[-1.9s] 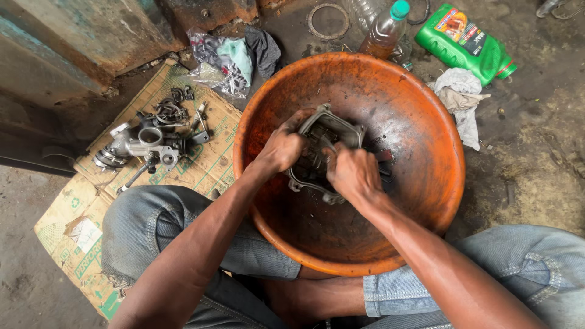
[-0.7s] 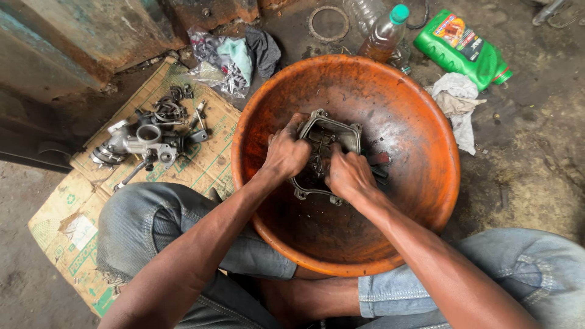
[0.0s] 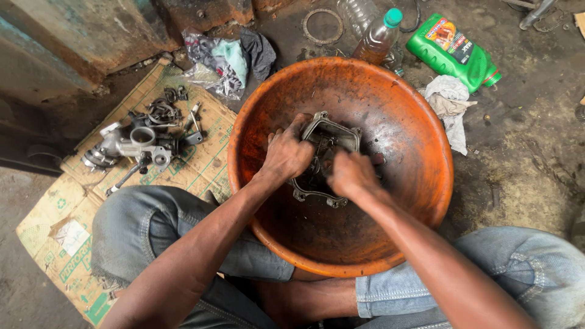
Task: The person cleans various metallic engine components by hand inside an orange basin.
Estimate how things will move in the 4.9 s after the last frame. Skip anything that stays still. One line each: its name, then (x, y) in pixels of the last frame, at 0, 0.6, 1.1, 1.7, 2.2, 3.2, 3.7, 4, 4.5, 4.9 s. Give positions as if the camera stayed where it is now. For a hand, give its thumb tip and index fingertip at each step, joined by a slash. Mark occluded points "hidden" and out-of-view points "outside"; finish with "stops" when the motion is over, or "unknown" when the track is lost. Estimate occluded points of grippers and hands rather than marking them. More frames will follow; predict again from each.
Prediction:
grey metal engine valve cover: (324, 159) (326, 159) (327, 149) (334, 147) (317, 160) stops
small grey scouring pad: (334, 152) (340, 157) (343, 150) (340, 147) (334, 143) (324, 137) stops
left hand: (306, 145)/(311, 118) (306, 148)/(305, 112) (307, 160)/(285, 130) (302, 162)/(292, 152) (291, 152)/(301, 127) (300, 150)/(297, 119) (300, 148)/(285, 118) (303, 150)/(283, 117) (304, 150)/(290, 123) (303, 149)/(289, 124)
right hand: (332, 177)/(344, 169) (350, 168)/(354, 160) (351, 163)/(358, 162) (346, 161)/(352, 149) (326, 140)/(335, 166) (338, 156)/(337, 135) (328, 152)/(337, 144) (340, 152)/(339, 153) (340, 150)/(335, 151) (329, 150)/(336, 148)

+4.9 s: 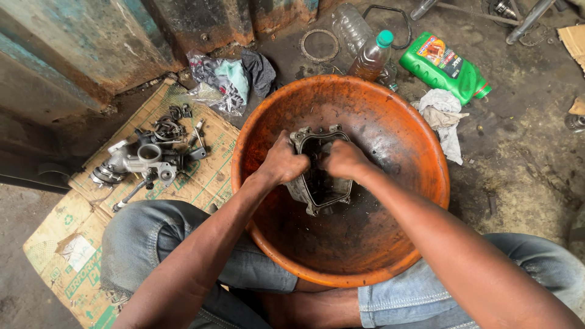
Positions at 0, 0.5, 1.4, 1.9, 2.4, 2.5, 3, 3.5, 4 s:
small grey scouring pad: (325, 148) (332, 156) hidden hidden (333, 161) (331, 166) (318, 185) (312, 190) (307, 188)
left hand: (301, 160)/(288, 137) (289, 153)/(286, 136) (312, 168)/(309, 135) (309, 162)/(295, 132) (308, 176)/(279, 125) (303, 162)/(291, 121) (301, 165)/(315, 135) (294, 168)/(318, 141) (307, 170)/(325, 142)
right hand: (326, 161)/(333, 160) (347, 175)/(349, 169) (332, 171)/(335, 173) (327, 165)/(325, 170) (346, 179)/(348, 168) (341, 179)/(350, 172) (337, 194)/(335, 185) (320, 196)/(319, 189) (318, 202)/(315, 198)

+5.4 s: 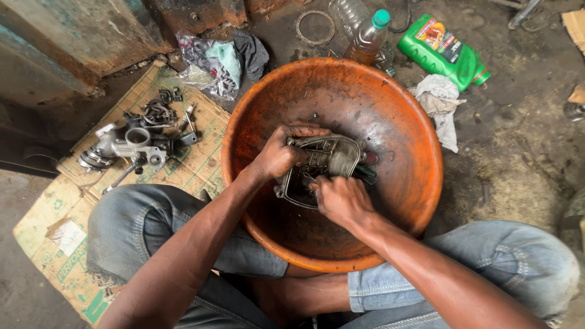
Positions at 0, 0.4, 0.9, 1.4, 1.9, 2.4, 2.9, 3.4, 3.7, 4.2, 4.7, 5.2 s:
small grey scouring pad: (313, 185) (316, 185) (321, 186) (321, 186) (315, 180) hidden hidden hidden hidden hidden (327, 153) hidden
left hand: (310, 159)/(324, 132) (312, 160)/(327, 135) (314, 161)/(326, 132) (313, 165)/(329, 139) (307, 160)/(324, 129) (307, 156)/(320, 127) (308, 155)/(319, 124) (308, 154)/(318, 124) (312, 158)/(323, 127) (311, 156)/(321, 127) (298, 148)/(315, 124) (299, 148)/(310, 132)
right hand: (323, 187)/(327, 187) (323, 190)/(321, 188) (330, 195)/(338, 195) (326, 195)/(332, 189) (315, 183)/(323, 192) (319, 179)/(329, 177) (316, 172)/(317, 184) (318, 173)/(319, 181) (325, 177)/(326, 175) (323, 174)/(324, 175) (341, 168)/(344, 167) (325, 164)/(329, 167)

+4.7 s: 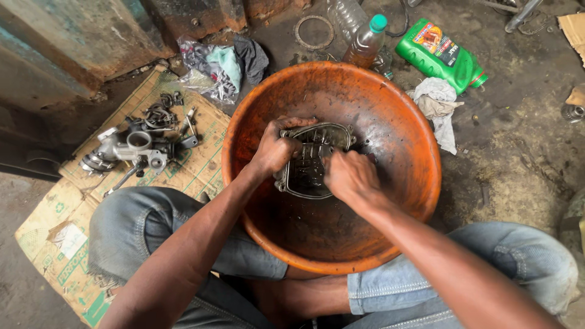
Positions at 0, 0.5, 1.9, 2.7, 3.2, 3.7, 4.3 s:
small grey scouring pad: (325, 154) hidden (337, 159) (322, 169) hidden hidden hidden
left hand: (297, 149)/(314, 126) (298, 149)/(309, 134) (305, 153)/(294, 121) (304, 152)/(303, 111) (301, 154)/(302, 113) (299, 155)/(301, 116) (293, 156)/(297, 122)
right hand: (340, 168)/(343, 168) (325, 165)/(328, 168) (336, 166)/(350, 163) (325, 175)/(334, 182) (328, 167)/(328, 173) (317, 173)/(327, 172) (320, 172)/(329, 177)

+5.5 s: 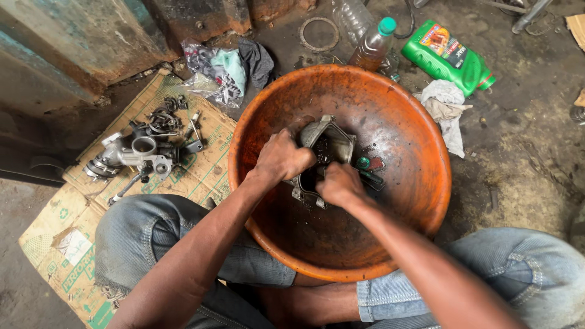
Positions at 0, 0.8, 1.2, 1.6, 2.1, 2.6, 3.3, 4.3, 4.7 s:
grey metal engine valve cover: (321, 161) (321, 164) (321, 162) (320, 162) (320, 162) (304, 187) (312, 163) (327, 164) (327, 165)
small grey scouring pad: hidden hidden hidden hidden hidden (337, 179) (337, 169) (318, 183) (313, 184)
left hand: (305, 160)/(308, 119) (303, 159)/(304, 124) (303, 159)/(307, 120) (303, 160)/(308, 119) (305, 160)/(308, 119) (303, 166)/(306, 156) (293, 140)/(286, 120) (301, 175)/(315, 124) (298, 169)/(308, 128)
right hand: (320, 185)/(331, 178) (323, 180)/(336, 168) (329, 175)/(337, 174) (327, 181)/(334, 181) (329, 180)/(336, 181) (339, 177)/(342, 178) (342, 173)/(351, 167) (330, 185)/(324, 178) (322, 189)/(319, 189)

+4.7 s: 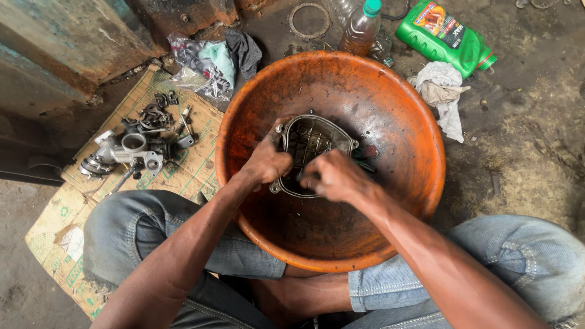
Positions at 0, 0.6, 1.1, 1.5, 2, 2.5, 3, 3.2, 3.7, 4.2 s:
grey metal engine valve cover: (314, 156) (316, 159) (313, 157) (311, 157) (321, 147) (327, 152) (311, 168) (306, 166) (320, 172) (311, 158)
small grey scouring pad: (303, 176) (303, 178) (303, 175) (304, 175) (319, 161) (303, 163) (307, 184) (301, 169) (317, 154) (307, 160)
left hand: (283, 162)/(294, 119) (291, 159)/(305, 119) (286, 162)/(289, 118) (283, 160)/(295, 120) (296, 161)/(293, 119) (291, 159)/(312, 120) (274, 151)/(298, 128) (283, 146)/(282, 120) (283, 120)/(286, 122) (273, 100)/(294, 119)
right hand: (311, 182)/(309, 181) (310, 180)/(316, 179) (319, 176)/(307, 167) (321, 176)/(309, 166) (340, 171)/(331, 157) (316, 167)/(317, 170) (324, 187)/(314, 180) (313, 171)/(310, 169) (318, 154)/(327, 152) (308, 162)/(320, 161)

